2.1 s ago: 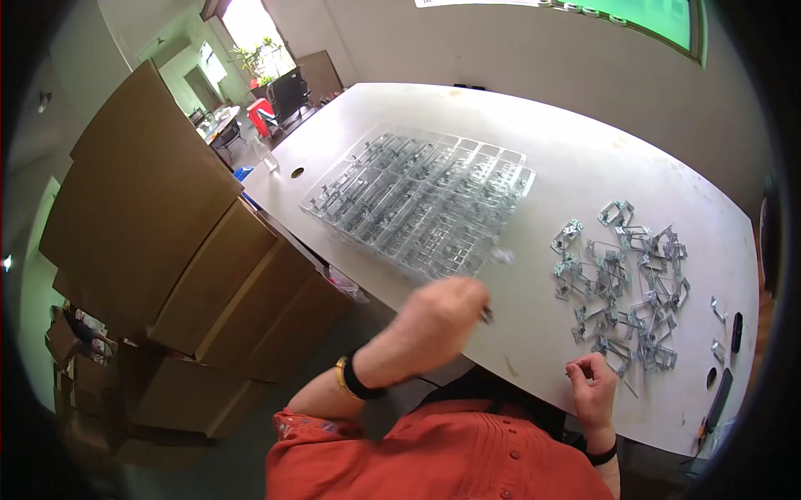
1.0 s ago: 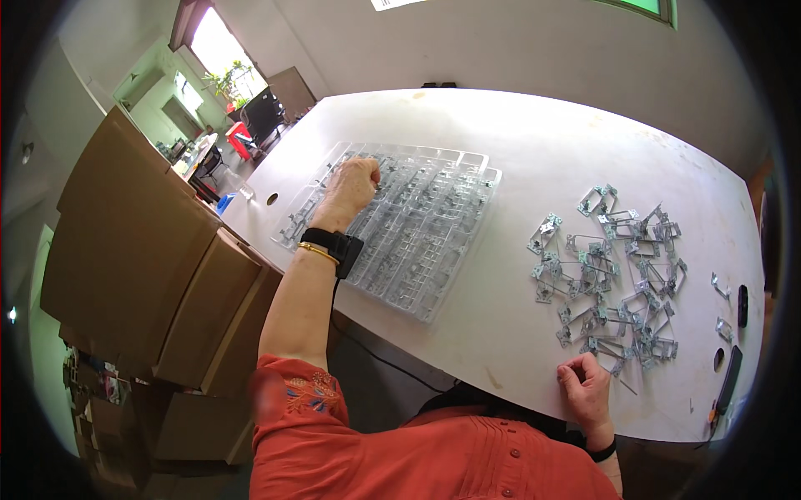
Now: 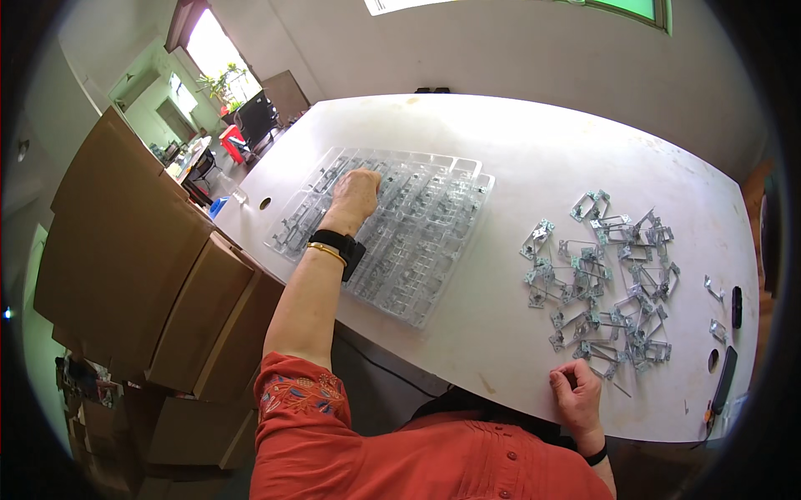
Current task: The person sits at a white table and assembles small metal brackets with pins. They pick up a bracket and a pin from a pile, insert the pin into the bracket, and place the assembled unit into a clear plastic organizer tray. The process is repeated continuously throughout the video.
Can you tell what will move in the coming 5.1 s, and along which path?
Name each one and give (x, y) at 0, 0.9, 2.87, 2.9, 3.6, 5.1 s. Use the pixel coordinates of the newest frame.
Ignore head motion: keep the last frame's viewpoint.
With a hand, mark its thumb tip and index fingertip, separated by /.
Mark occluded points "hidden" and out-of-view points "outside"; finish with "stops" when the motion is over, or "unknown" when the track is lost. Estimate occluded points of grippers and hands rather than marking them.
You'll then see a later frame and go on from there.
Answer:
metal bracket with two rods: (569, 332) (569, 332) (569, 332) (569, 332) (569, 332) (524, 348)
left hand: (364, 194)/(373, 193) (519, 343)/(517, 331) (519, 365)/(521, 338) (519, 365)/(521, 339) (517, 363)/(521, 337) (503, 370)/(508, 357)
right hand: (553, 375)/(559, 376) (552, 377)/(557, 377) (576, 391)/(583, 390) stops

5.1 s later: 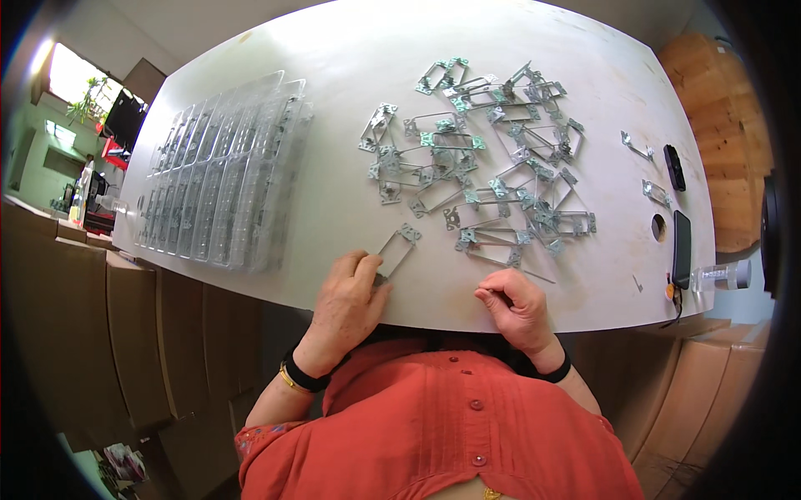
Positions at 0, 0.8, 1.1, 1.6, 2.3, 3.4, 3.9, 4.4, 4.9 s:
metal bracket with two rods: (393, 255) (390, 267) (383, 265) (384, 260) (388, 272) (392, 272) (399, 272) (409, 269) (410, 270)
thin metal pin: (491, 292) hidden hidden (445, 278) (419, 252) (419, 253) (425, 255) (434, 250) (432, 250)
left hand: (381, 285)/(379, 270) (364, 277)/(371, 276) (358, 262)/(356, 252) (371, 277)/(362, 251) (372, 289)/(365, 256) (374, 289)/(367, 258) (381, 289)/(372, 258) (389, 288)/(381, 258) (386, 289)/(378, 260)
right hand: (478, 294)/(484, 289) (484, 287)/(491, 285) (480, 286)/(487, 284) (448, 284)/(442, 274) (420, 252)/(423, 244) (419, 254)/(423, 247) (427, 258)/(427, 251) (434, 254)/(437, 251) (434, 251)/(436, 248)

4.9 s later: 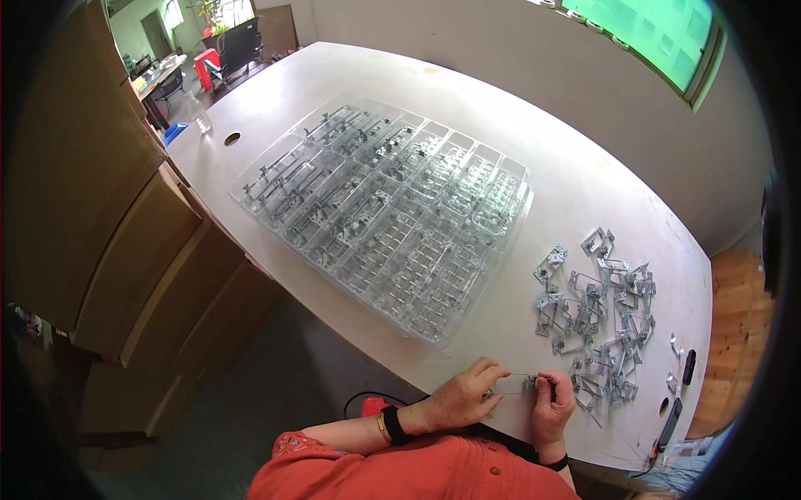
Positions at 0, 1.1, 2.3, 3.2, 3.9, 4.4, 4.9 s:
metal bracket with two rods: (509, 385) (511, 385) (512, 383) (520, 363) (521, 366) (504, 371) (503, 375)
left hand: (498, 397)/(507, 373) (498, 399)/(507, 375) (499, 393)/(510, 371) (507, 373)/(514, 354) (506, 374)/(513, 356) (493, 377)/(501, 357) (490, 387)/(500, 364)
right hand: (540, 380)/(542, 377) (540, 379)/(542, 380) (545, 374)/(543, 377) (548, 355)/(549, 359) (551, 356)/(551, 358) (548, 364)/(547, 359) (535, 378)/(538, 374)

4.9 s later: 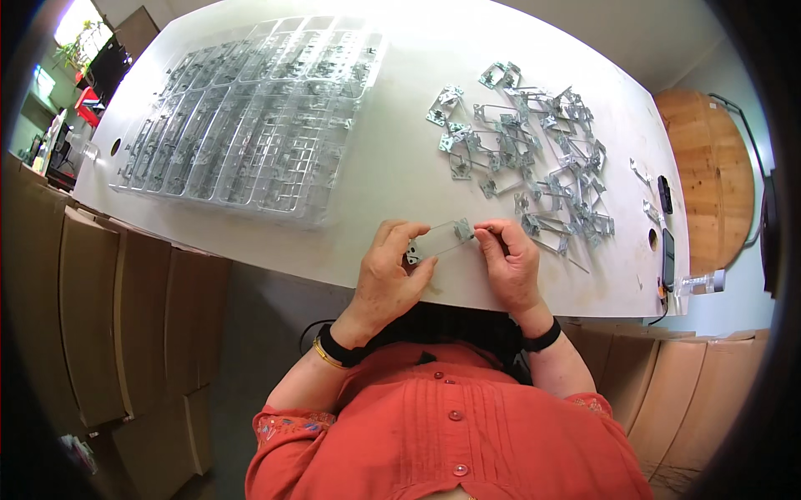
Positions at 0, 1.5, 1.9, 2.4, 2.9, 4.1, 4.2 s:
metal bracket with two rods: (438, 241) (441, 243) (441, 242) (444, 245) (446, 240) (461, 256) (462, 252)
thin metal pin: (477, 234) (478, 237) (483, 238) (486, 231) (470, 247) (481, 243) (490, 247)
left hand: (429, 260)/(425, 228) (431, 259)/(429, 229) (432, 258)/(428, 230) (434, 260)/(428, 230) (431, 247)/(427, 215) (463, 268)/(461, 233) (462, 269)/(462, 233)
right hand: (479, 234)/(481, 229) (477, 233)/(484, 234) (486, 228)/(494, 231) (490, 226)/(492, 225) (473, 247)/(474, 243) (483, 252)/(488, 243) (489, 249)/(493, 241)

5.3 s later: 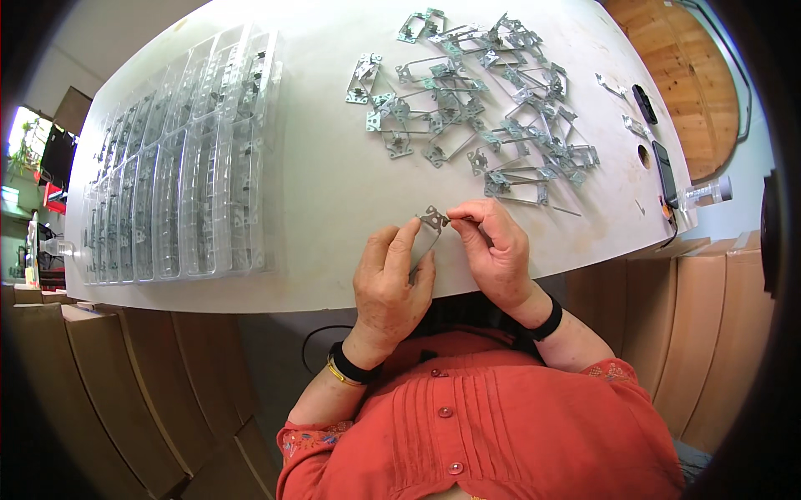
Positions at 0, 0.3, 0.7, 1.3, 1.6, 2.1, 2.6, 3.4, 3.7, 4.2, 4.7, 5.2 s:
thin metal pin: (454, 219) (455, 219) (450, 219) (457, 220) (458, 219) (456, 221) (448, 219) (452, 218) (452, 218) (445, 218) (453, 219) (474, 265)
right hand: (455, 221)/(456, 213) (456, 222)/(455, 212) (453, 224)/(452, 213) (457, 222)/(457, 212) (457, 221)/(457, 208) (453, 223)/(456, 211) (452, 224)/(452, 213) (452, 222)/(454, 211) (453, 222)/(453, 211) (446, 223)/(452, 214) (455, 223)/(461, 216) (467, 269)/(477, 259)

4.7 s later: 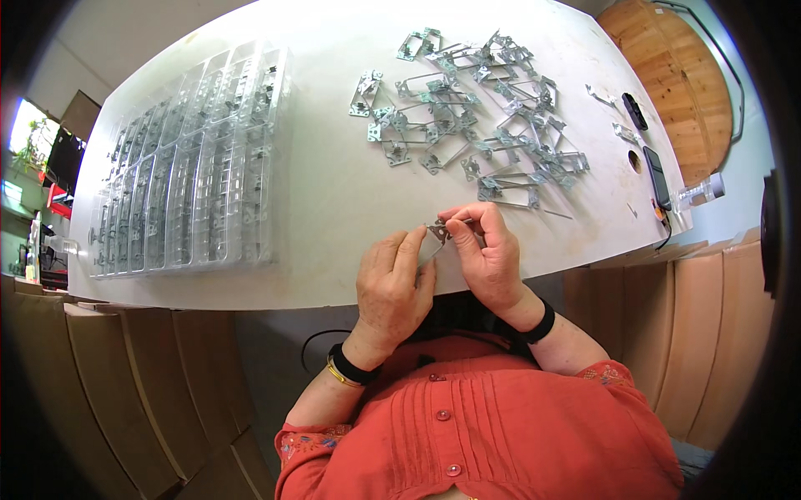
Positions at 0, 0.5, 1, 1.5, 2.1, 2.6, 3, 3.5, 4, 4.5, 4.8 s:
metal bracket with two rods: (429, 246) (425, 235) (405, 235) (412, 235) (417, 239) (384, 246) (127, 220) (158, 110) (172, 111) (177, 117) (177, 117)
thin metal pin: (448, 221) (466, 259) (482, 241) (495, 232) (490, 242) (485, 241) hidden hidden hidden hidden hidden
left hand: (424, 260)/(422, 227) (433, 247)/(421, 216) (407, 258)/(399, 217) (403, 266)/(419, 242) (409, 264)/(411, 254) (365, 288)/(375, 276) (119, 251)/(118, 241) (147, 128)/(153, 125) (160, 126)/(165, 125) (168, 125)/(176, 123) (166, 118)/(174, 116)
right hand: (450, 225)/(456, 219) (460, 262)/(469, 253) (478, 239)/(486, 233) (491, 229)/(498, 224) (486, 239)/(493, 237) (481, 234)/(486, 234) (470, 233)/(475, 234) stops

